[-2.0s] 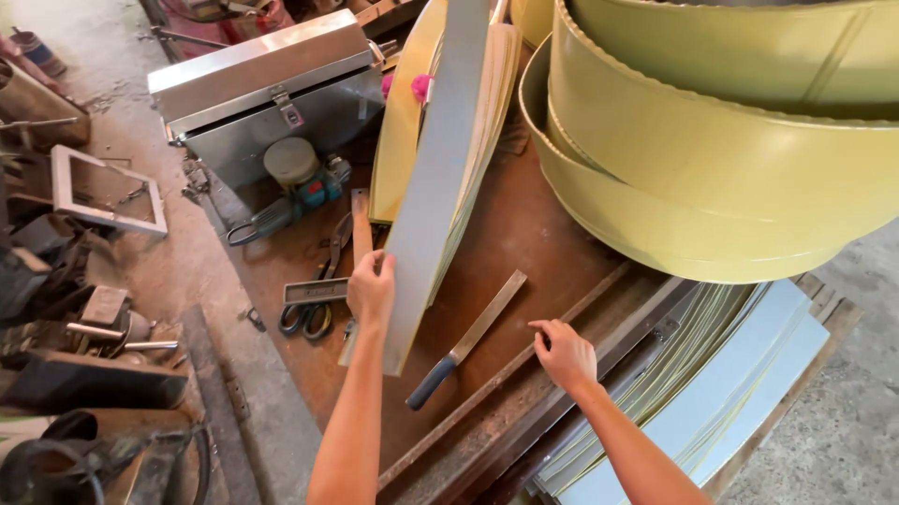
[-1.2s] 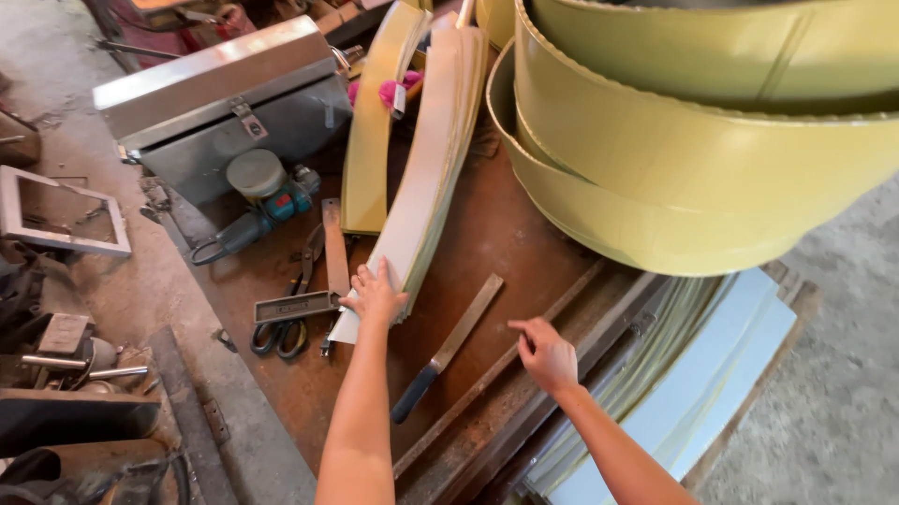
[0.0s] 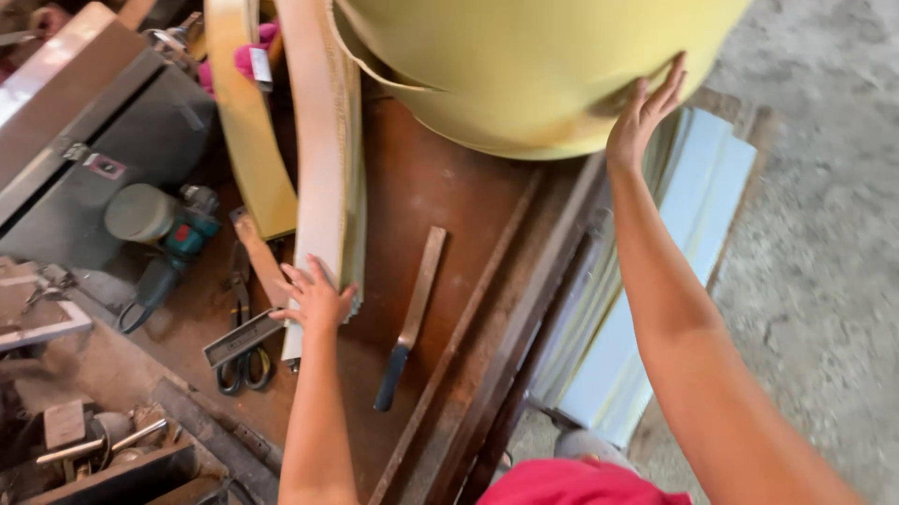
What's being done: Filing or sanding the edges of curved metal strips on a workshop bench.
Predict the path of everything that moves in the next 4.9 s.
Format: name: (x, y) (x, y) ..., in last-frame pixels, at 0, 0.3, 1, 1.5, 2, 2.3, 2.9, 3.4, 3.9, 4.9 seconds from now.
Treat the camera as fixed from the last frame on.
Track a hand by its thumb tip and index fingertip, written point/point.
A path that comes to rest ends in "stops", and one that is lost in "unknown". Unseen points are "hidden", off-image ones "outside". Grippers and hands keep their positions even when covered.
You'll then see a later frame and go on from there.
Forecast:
curved pale metal strip: hidden hidden hidden hidden (605, 265) (667, 270) (862, 270) (475, 210) (382, 223) (400, 232)
flat metal file with dark handle: (414, 317) (414, 317) (414, 317) (414, 317) (414, 317) (414, 317) (414, 317) (400, 330) (395, 346) (489, 348)
left hand: (358, 286)/(308, 253) (522, 338)/(492, 294) (543, 335)/(531, 301) (546, 334)/(534, 300) (545, 340)/(533, 306) (539, 345)/(528, 311) (510, 358)/(495, 330) (404, 373)/(388, 352) (405, 400)/(390, 385) (489, 427)/(480, 394)
right hand: (656, 95)/(696, 72) (627, 312)/(632, 307) (583, 342)/(595, 324) (575, 330)/(587, 326) (607, 322)/(601, 329) (687, 329)/(673, 345) (810, 394)/(783, 396) (578, 298)/(572, 306) (539, 285)/(542, 264) (541, 335)/(532, 339)

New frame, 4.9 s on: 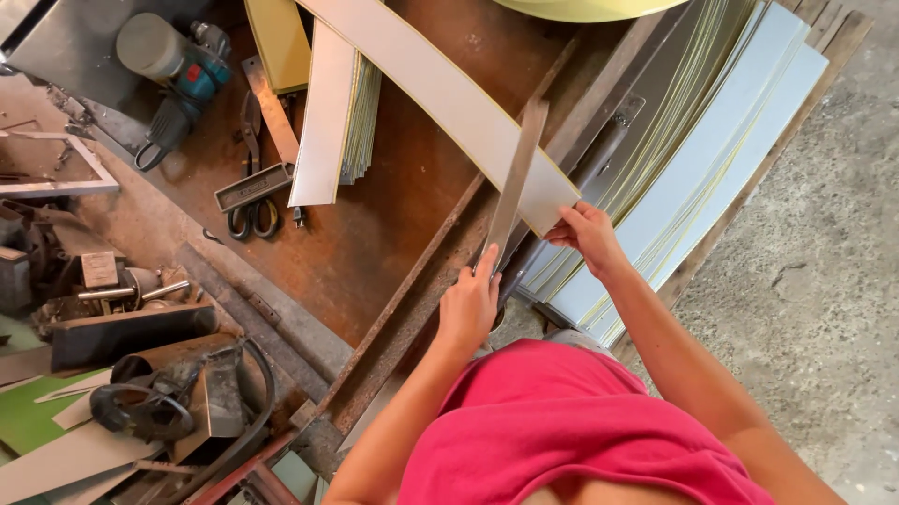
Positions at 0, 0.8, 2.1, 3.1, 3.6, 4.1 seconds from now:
curved pale metal strip: (428, 77) (452, 91) (461, 111) (467, 69) (463, 61) (467, 60)
flat metal file with dark handle: (507, 210) (524, 218) (520, 193) (530, 145) (533, 157) (535, 136)
left hand: (496, 277)/(491, 246) (514, 276)/(520, 248) (504, 271)/(507, 238) (521, 206)/(527, 171) (527, 196)/(534, 164) (518, 196)/(530, 161)
right hand: (563, 207)/(552, 212) (592, 225)/(577, 228) (569, 209)/(578, 188) (556, 178)/(592, 103) (556, 170)/(590, 89) (555, 169)/(591, 89)

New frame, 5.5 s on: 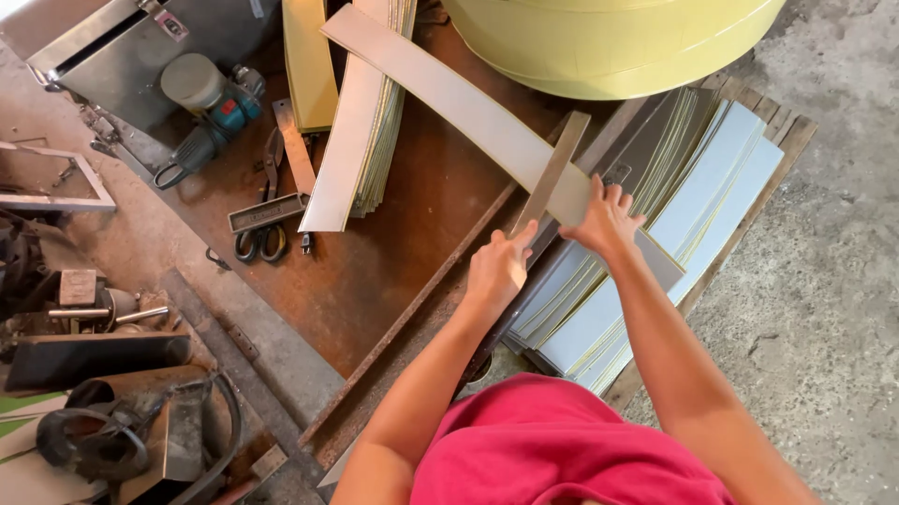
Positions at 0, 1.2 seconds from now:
curved pale metal strip: (506, 140) (524, 149)

